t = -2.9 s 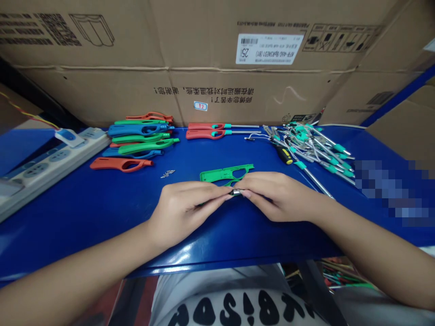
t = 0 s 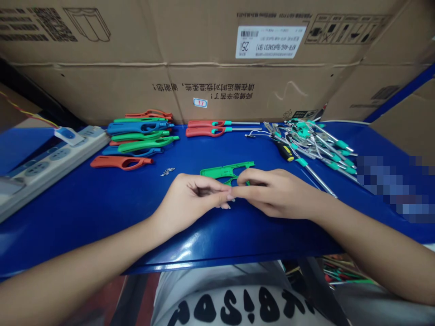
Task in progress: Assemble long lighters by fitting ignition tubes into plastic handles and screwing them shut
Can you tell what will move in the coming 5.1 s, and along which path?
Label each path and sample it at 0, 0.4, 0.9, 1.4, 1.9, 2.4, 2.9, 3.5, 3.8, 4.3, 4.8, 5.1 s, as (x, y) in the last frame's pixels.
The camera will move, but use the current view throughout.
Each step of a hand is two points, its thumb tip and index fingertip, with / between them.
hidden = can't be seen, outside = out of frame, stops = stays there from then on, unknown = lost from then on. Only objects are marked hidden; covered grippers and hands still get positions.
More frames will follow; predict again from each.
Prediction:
green plastic handle half: (228, 183) (228, 183) (230, 190) (230, 189) (229, 191) (227, 190) stops
metal ignition tube with teal collar and wires: (231, 194) (242, 180) (259, 174) (258, 183) (256, 184) (256, 183) (256, 184) (254, 189) stops
left hand: (236, 196)/(235, 194) (237, 199)/(236, 175) (232, 203)/(238, 171) (231, 188)/(235, 182) (226, 186)/(228, 184) (224, 186)/(227, 183) (225, 186)/(227, 184) (224, 187)/(227, 183) (224, 189)/(226, 187) stops
right hand: (248, 195)/(228, 192) (251, 184)/(239, 183) (263, 176)/(256, 175) (261, 184)/(255, 184) (258, 185)/(252, 185) (258, 185)/(256, 182) (259, 184)/(260, 186) (257, 187)/(260, 193) (248, 199)/(245, 189) (250, 198)/(248, 195) (253, 196)/(252, 194) (253, 194)/(254, 193)

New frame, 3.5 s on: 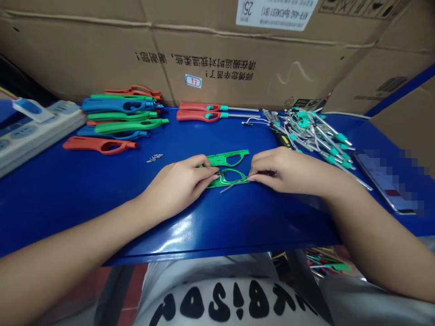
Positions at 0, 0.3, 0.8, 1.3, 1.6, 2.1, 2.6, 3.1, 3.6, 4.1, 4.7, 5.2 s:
green plastic handle half: (217, 182) (217, 182) (216, 183) (216, 183) (216, 183) (216, 183) (215, 182) (216, 182) (216, 184) (212, 184) (216, 187) (215, 190)
metal ignition tube with teal collar and wires: (247, 180) (252, 182) (249, 183) (249, 182) (249, 181) (248, 180) (241, 178) (239, 176) (238, 176) (238, 177) (249, 182) (247, 182)
left hand: (216, 177)/(219, 173) (215, 179)/(218, 177) (214, 176)/(219, 176) (216, 179)/(220, 179) (216, 179)/(221, 179) (216, 179)/(220, 178) (213, 178)/(219, 177) (215, 177)/(219, 178) (212, 183)/(219, 179) (209, 179)/(215, 182) (209, 185)/(212, 184) (218, 196)/(219, 187)
right hand: (250, 179)/(253, 185) (240, 191)/(237, 180) (242, 189)/(241, 186) (246, 188)/(245, 186) (246, 185)/(247, 184) (243, 186)/(246, 181) (243, 180)/(245, 178) (244, 175)/(245, 174) (243, 176)/(245, 177) (241, 178)/(245, 180) (230, 180)/(224, 174) (228, 181)/(228, 181)

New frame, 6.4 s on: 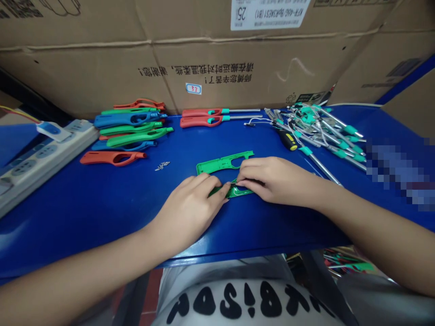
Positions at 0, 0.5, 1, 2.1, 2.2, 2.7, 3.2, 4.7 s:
left hand: (227, 200)/(230, 186) (227, 199)/(231, 187) (218, 200)/(237, 188) (220, 198)/(237, 191) (220, 198)/(236, 191) (223, 197)/(238, 189) (225, 197)/(233, 183) (224, 197)/(234, 182)
right hand: (240, 183)/(242, 187) (244, 183)/(246, 183) (250, 189)/(247, 192) (246, 189)/(249, 188) (245, 189)/(249, 189) (243, 189)/(246, 189) (239, 192)/(238, 193) (246, 191)/(244, 190)

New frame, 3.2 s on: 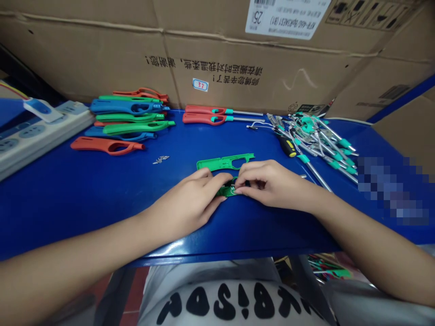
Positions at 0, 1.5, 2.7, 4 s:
green plastic handle half: (225, 191) (229, 191) (233, 187) (233, 188)
left hand: (223, 196)/(233, 183) (223, 196)/(234, 182) (222, 198)/(235, 193) (222, 199)/(233, 195)
right hand: (238, 192)/(237, 193) (245, 192)/(243, 191) (249, 187)/(250, 189) (248, 187)/(250, 190)

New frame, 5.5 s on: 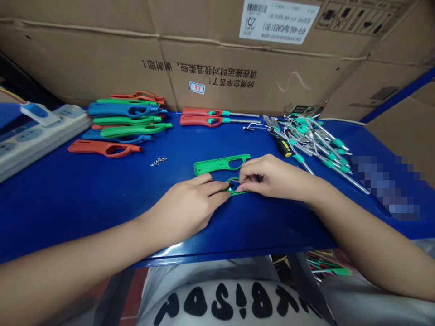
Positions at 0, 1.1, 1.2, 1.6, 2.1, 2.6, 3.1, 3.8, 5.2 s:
metal ignition tube with teal collar and wires: (247, 187) (249, 189) (249, 188) (250, 188) (278, 183) stops
small teal plastic trigger: hidden hidden hidden hidden hidden hidden hidden (309, 119) (266, 163)
left hand: (220, 200)/(230, 197) (218, 198)/(236, 194) (218, 198)/(236, 193) (219, 198)/(237, 193) (222, 198)/(234, 193) (220, 195)/(230, 184) (222, 195)/(229, 176) (221, 196)/(233, 180) (222, 193)/(233, 183)
right hand: (238, 191)/(248, 190) (244, 187)/(248, 192) (245, 187)/(250, 191) (248, 186)/(250, 191) (262, 163)/(260, 165) (317, 132)/(314, 133) (299, 130)/(302, 130) (311, 119)/(313, 122) (276, 160)/(267, 161)

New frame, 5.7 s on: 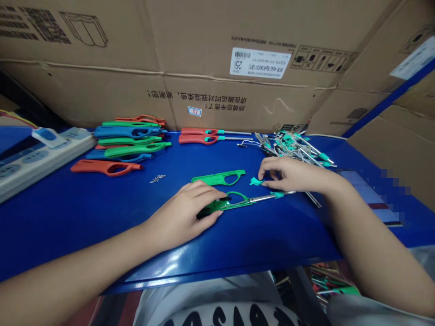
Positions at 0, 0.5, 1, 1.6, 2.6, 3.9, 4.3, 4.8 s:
small teal plastic trigger: (256, 182) (238, 194) (230, 197) (230, 202) (233, 199) (227, 203) stops
left hand: (221, 212)/(230, 199) (220, 211)/(226, 202) (219, 211)/(222, 202) (218, 211)/(222, 201) (219, 210)/(223, 202) (218, 211)/(222, 200) (218, 211)/(222, 201) (218, 211)/(226, 195)
right hand: (265, 184)/(260, 182) (248, 197)/(249, 199) (240, 199)/(239, 202) (242, 203)/(240, 205) (247, 200)/(249, 204) (239, 203)/(242, 212) (242, 201)/(240, 208) (243, 202)/(238, 207)

